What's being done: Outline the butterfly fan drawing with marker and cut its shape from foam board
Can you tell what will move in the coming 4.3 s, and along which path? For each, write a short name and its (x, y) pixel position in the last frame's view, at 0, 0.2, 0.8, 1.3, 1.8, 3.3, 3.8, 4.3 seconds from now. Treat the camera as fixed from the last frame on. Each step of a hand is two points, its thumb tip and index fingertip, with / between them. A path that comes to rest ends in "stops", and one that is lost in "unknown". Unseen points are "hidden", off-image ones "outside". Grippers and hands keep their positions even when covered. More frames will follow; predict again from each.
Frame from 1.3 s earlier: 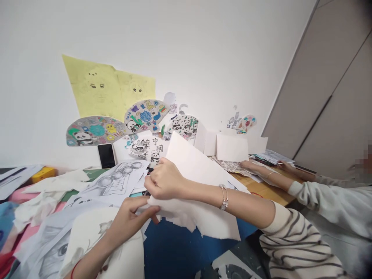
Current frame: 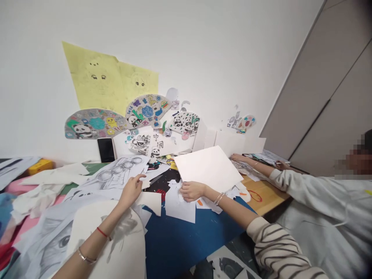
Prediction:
white foam board with torn edge: (208, 172) (205, 178) (197, 176) (218, 157) (208, 153) (208, 161) (168, 156) (150, 174)
left hand: (143, 180)/(146, 178) (140, 179)/(142, 177) (140, 178)/(139, 181) (147, 184)/(141, 177) (189, 171)/(189, 173) (163, 189)/(166, 185) (123, 180)/(127, 181) (120, 187)/(123, 183)
right hand: (184, 199)/(188, 197) (193, 187)/(191, 185) (218, 180)/(227, 180) (223, 176)/(224, 177) (209, 177)/(210, 179) (202, 179)/(201, 180) (170, 178)/(166, 177) (162, 193)/(162, 182)

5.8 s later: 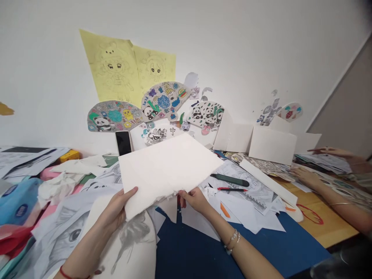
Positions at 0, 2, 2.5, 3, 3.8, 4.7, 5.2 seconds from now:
white foam board with torn edge: (166, 170) (232, 173) (239, 198) (220, 210) (196, 209) stops
butterfly fan drawing: (122, 236) (122, 236) (122, 236) (107, 252) (206, 138) (198, 137) (192, 134)
right hand: (180, 190)/(181, 207) (245, 188)/(252, 196) (237, 229)/(245, 253) (228, 248)/outside unknown

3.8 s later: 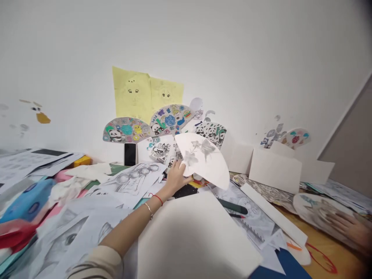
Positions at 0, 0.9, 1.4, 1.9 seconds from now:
butterfly fan drawing: (203, 157) (200, 154) (192, 152) (192, 152)
left hand: (189, 176)/(186, 170) (169, 190)/(173, 184) (191, 184)/(197, 180) outside

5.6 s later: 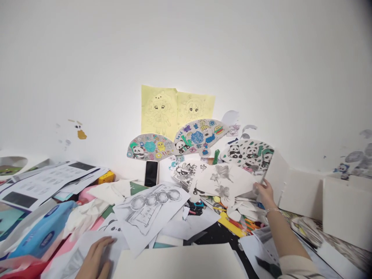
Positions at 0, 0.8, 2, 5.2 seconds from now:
white foam board with torn edge: (180, 265) outside outside outside
butterfly fan drawing: (227, 182) (228, 190) (228, 190) (200, 176)
panda and lion 'Made in China' fan: (186, 173) (186, 173) (186, 173) (154, 173)
right hand: (256, 183)/(263, 180) outside unknown

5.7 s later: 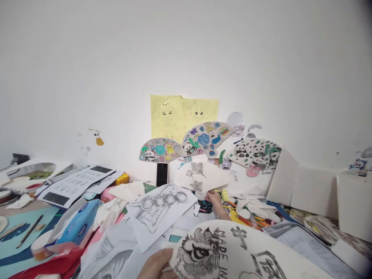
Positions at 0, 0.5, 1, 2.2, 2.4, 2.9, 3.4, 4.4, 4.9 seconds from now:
panda and lion 'Made in China' fan: (235, 256) outside outside outside outside outside outside stops
left hand: (177, 249)/(179, 250) (161, 265)/(161, 270) outside outside outside outside outside outside outside

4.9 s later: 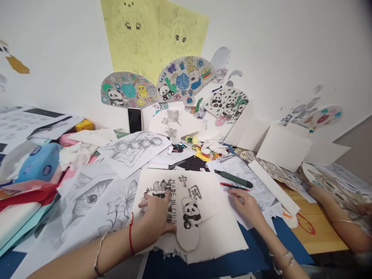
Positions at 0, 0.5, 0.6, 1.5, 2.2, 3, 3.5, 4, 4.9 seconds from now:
red and black marker: (234, 186) (228, 176) (227, 171) (194, 160) (165, 164) (133, 184) (142, 173) (155, 165) (174, 160)
left hand: (178, 232)/(169, 190) (187, 222)/(176, 191) (193, 231)/(186, 196) (173, 217)/(175, 207) (197, 242)/(202, 215) stops
right hand: (235, 197)/(227, 193) (234, 179)/(231, 177) (229, 175)/(229, 173) (182, 159)/(186, 164) (148, 177)/(157, 173) (129, 201)/(134, 194) (137, 190)/(142, 183) (146, 178)/(153, 174) (162, 169)/(169, 169)

